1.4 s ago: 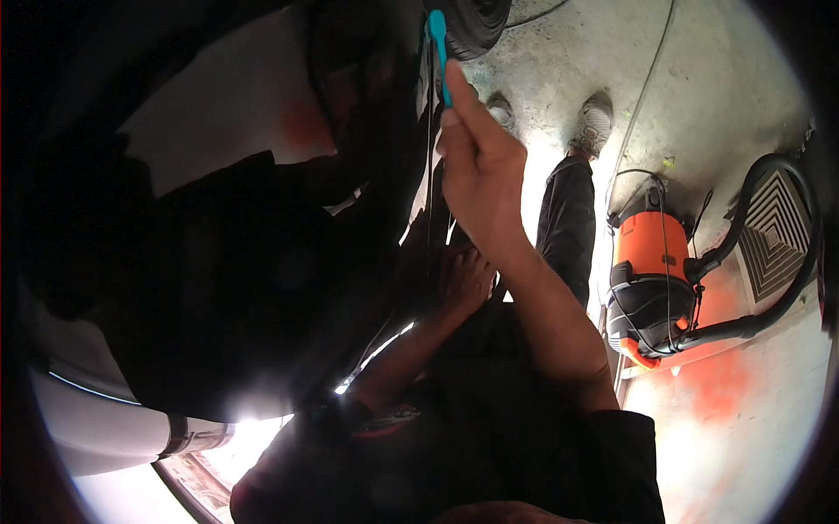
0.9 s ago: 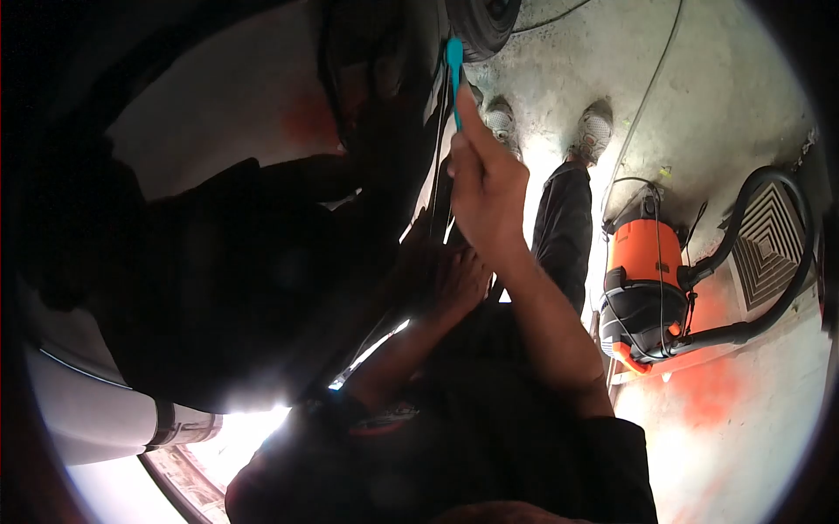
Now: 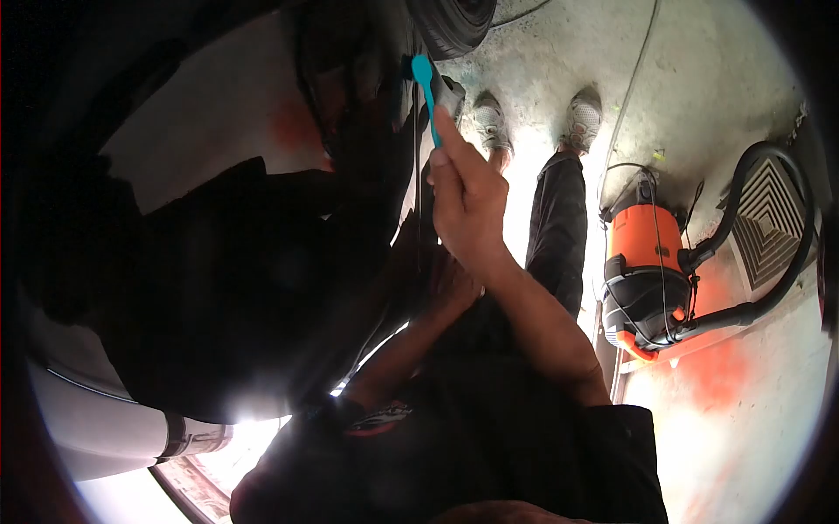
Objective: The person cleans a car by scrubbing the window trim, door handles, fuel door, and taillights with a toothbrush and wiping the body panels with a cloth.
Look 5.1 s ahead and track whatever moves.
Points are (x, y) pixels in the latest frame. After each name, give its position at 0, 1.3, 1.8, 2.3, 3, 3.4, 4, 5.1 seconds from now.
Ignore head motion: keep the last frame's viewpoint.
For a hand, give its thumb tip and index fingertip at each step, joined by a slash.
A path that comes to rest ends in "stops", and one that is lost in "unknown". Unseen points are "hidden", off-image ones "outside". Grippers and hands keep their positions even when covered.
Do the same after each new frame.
teal toothbrush: (429, 98) (704, 231) (709, 257) (713, 279) (753, 387) (718, 463) outside hidden
pink cloth: hidden (430, 129) outside (399, 102) (248, 371) (369, 339) outside hidden
left hand: (482, 272)/(485, 252) (451, 202)/(444, 144) (447, 86)/(426, 9) (433, 203)/(428, 142) (306, 401)/(286, 369) (383, 366)/(375, 346) unknown
right hand: (438, 155)/(438, 111) (688, 269)/(700, 234) (692, 290)/(704, 258) (692, 313)/(709, 279) (717, 416)/(749, 378) (680, 473)/(723, 445) outside unknown

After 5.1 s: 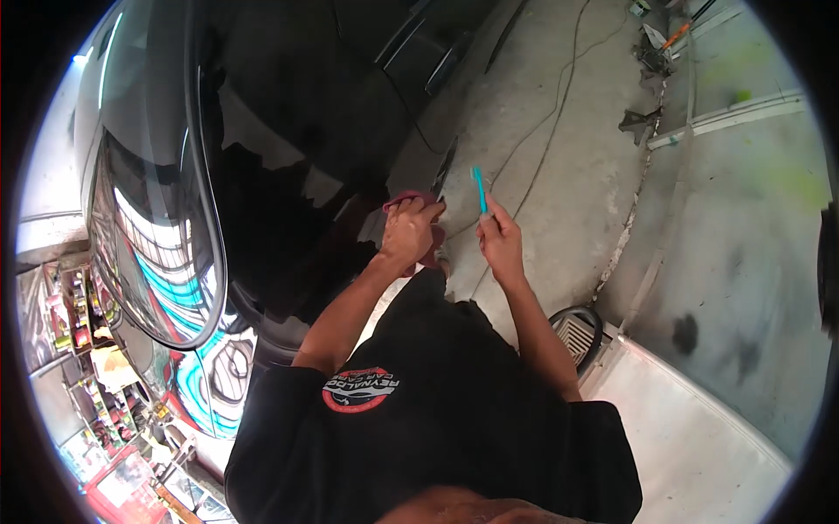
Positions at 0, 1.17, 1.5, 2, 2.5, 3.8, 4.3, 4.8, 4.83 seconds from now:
teal toothbrush: (481, 191) (490, 98) (487, 70) (484, 64) (530, 123) (570, 46) (596, 68) (623, 68) (625, 69)
pink cloth: (412, 210) hidden hidden hidden (498, 58) (510, 42) (515, 48) outside (545, 0)
left hand: (428, 219)/(440, 205) (442, 269)/(446, 269) (452, 265)/(455, 264) (463, 241)/(468, 242) (500, 78)/(507, 61) (516, 53)/(514, 46) (511, 57)/(516, 50) (549, 6)/(551, 2) (548, 12)/(549, 10)
right hand: (483, 216)/(483, 195) (490, 115)/(487, 104) (487, 85)/(484, 75) (484, 80)/(480, 69) (531, 137)/(530, 128) (576, 55)/(570, 51) (599, 74)/(595, 71) (626, 73)/(622, 72) (625, 73)/(623, 73)

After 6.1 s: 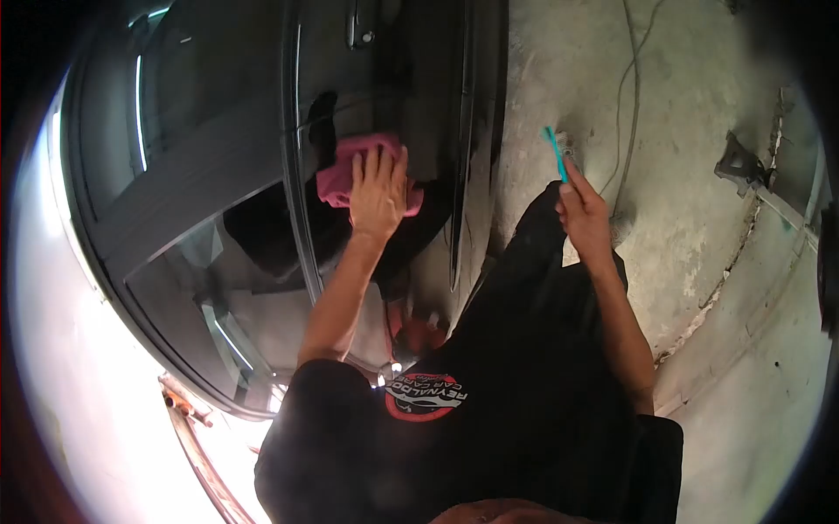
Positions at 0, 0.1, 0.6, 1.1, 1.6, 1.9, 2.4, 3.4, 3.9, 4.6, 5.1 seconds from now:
teal toothbrush: (557, 155) (520, 116) (398, 69) outside outside (405, 0) outside outside outside outside outside
pink cloth: (367, 168) (361, 135) (351, 138) (350, 121) (349, 124) (350, 124) (350, 125) (344, 118) (340, 120) outside outside
left hand: (407, 179)/(403, 149) (399, 143)/(400, 111) (382, 150)/(389, 123) (384, 130)/(381, 108) (382, 129)/(381, 108) (384, 130)/(383, 109) (384, 132)/(382, 110) (393, 115)/(378, 106) (388, 109)/(378, 106) outside outside
right hand: (563, 187)/(560, 162) (530, 156)/(525, 123) (411, 97)/(410, 73) outside outside (417, 22)/(412, 2) outside outside outside (543, 11)/outside outside

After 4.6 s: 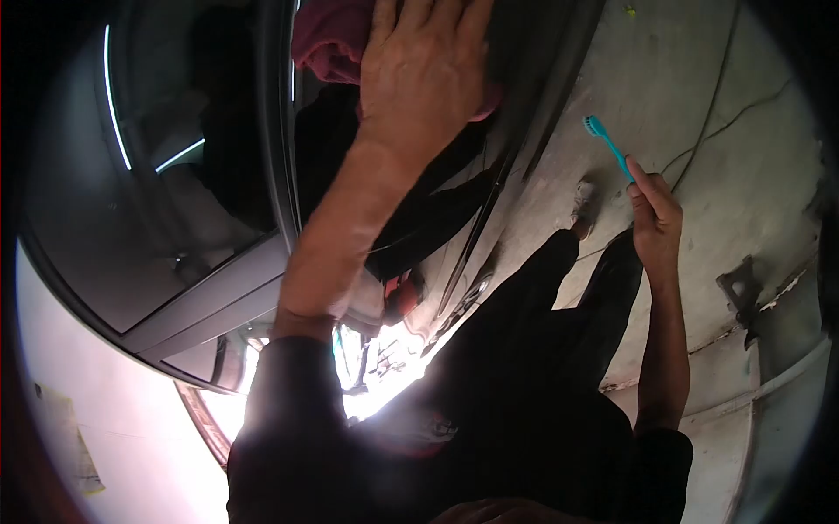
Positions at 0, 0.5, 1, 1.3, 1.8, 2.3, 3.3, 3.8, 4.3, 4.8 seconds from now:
teal toothbrush: (612, 148) (631, 129) (672, 195) (677, 219) (683, 223) (596, 188) (519, 196) (526, 218) (514, 230) (518, 182)
pink cloth: (351, 46) (465, 24) (431, 197) (502, 166) (541, 89) (480, 225) (486, 272) (491, 268) (518, 246) (517, 256)
left hand: (490, 56)/outside outside (471, 224)/(482, 193) (512, 200)/(532, 170) (568, 100)/(583, 71) (486, 252)/(502, 229) (484, 298)/(492, 292) (495, 291)/(506, 280) (494, 294)/(504, 286) (512, 277)/(515, 263)
right hand: (634, 188)/(627, 158) (646, 180)/(649, 148) (670, 235)/(678, 208) (673, 249)/(681, 225) (674, 257)/(682, 236) (591, 225)/(600, 200) (515, 226)/(523, 205) (520, 244)/(527, 225) (514, 243)/(514, 228) (519, 208)/(527, 188)

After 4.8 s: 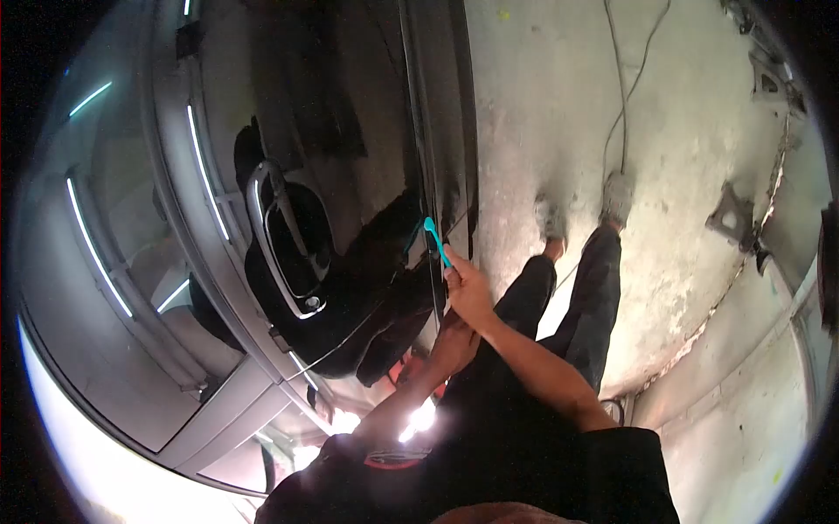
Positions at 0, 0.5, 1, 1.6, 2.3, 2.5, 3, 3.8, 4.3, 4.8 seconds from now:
teal toothbrush: (438, 244) (411, 76) outside outside outside outside outside hidden hidden hidden
pink cloth: (479, 307) (475, 321) hidden hidden outside outside (341, 24) hidden outside outside
left hand: (477, 330)/(476, 315) (491, 346)/(489, 329) (482, 288)/(478, 272) (466, 140)/(459, 115) outside outside (338, 29)/(360, 12) unknown
right hand: (450, 267)/(448, 245) (420, 107)/(414, 81) (402, 17)/outside outside outside outside outside unknown

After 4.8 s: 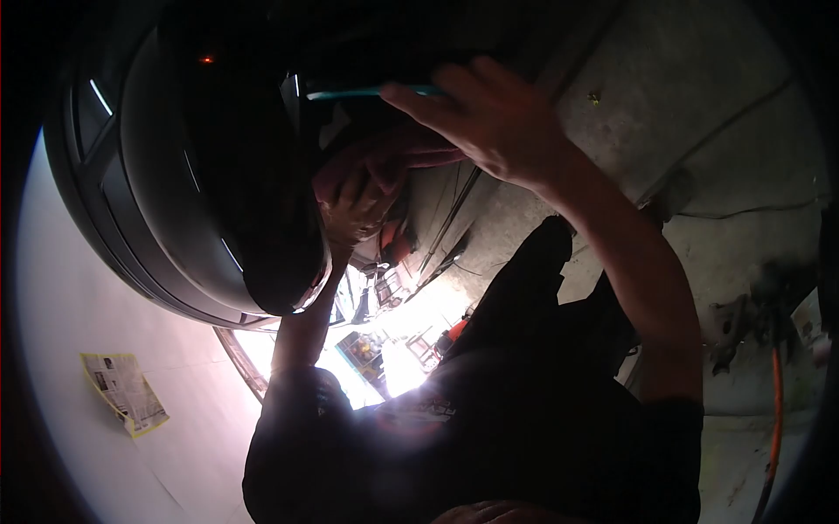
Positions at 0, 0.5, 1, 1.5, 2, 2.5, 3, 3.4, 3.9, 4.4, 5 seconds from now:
teal toothbrush: (367, 92) (465, 15) outside (361, 33) (346, 62) (620, 169) (662, 242) (633, 311) (689, 100) hidden hidden
pink cloth: (384, 159) (389, 156) (391, 148) (367, 164) (348, 175) (411, 113) outside (459, 65) (441, 0) outside outside
left hand: (382, 189)/(403, 170) (383, 200)/(397, 182) (382, 203)/(391, 182) (387, 206)/(390, 184) (391, 200)/(386, 174) (389, 158)/(388, 135) outside (427, 121)/(435, 79) (432, 100)/(430, 38) (458, 81)/(468, 18) (429, 76)/(442, 26)
right hand: (437, 121)/(392, 93) (505, 75)/(484, 28) outside (428, 111)/(404, 47) (408, 140)/(381, 82) (629, 219)/(632, 184) (653, 285)/(666, 261) (615, 343)/(632, 322) (670, 241)/(706, 151) unknown

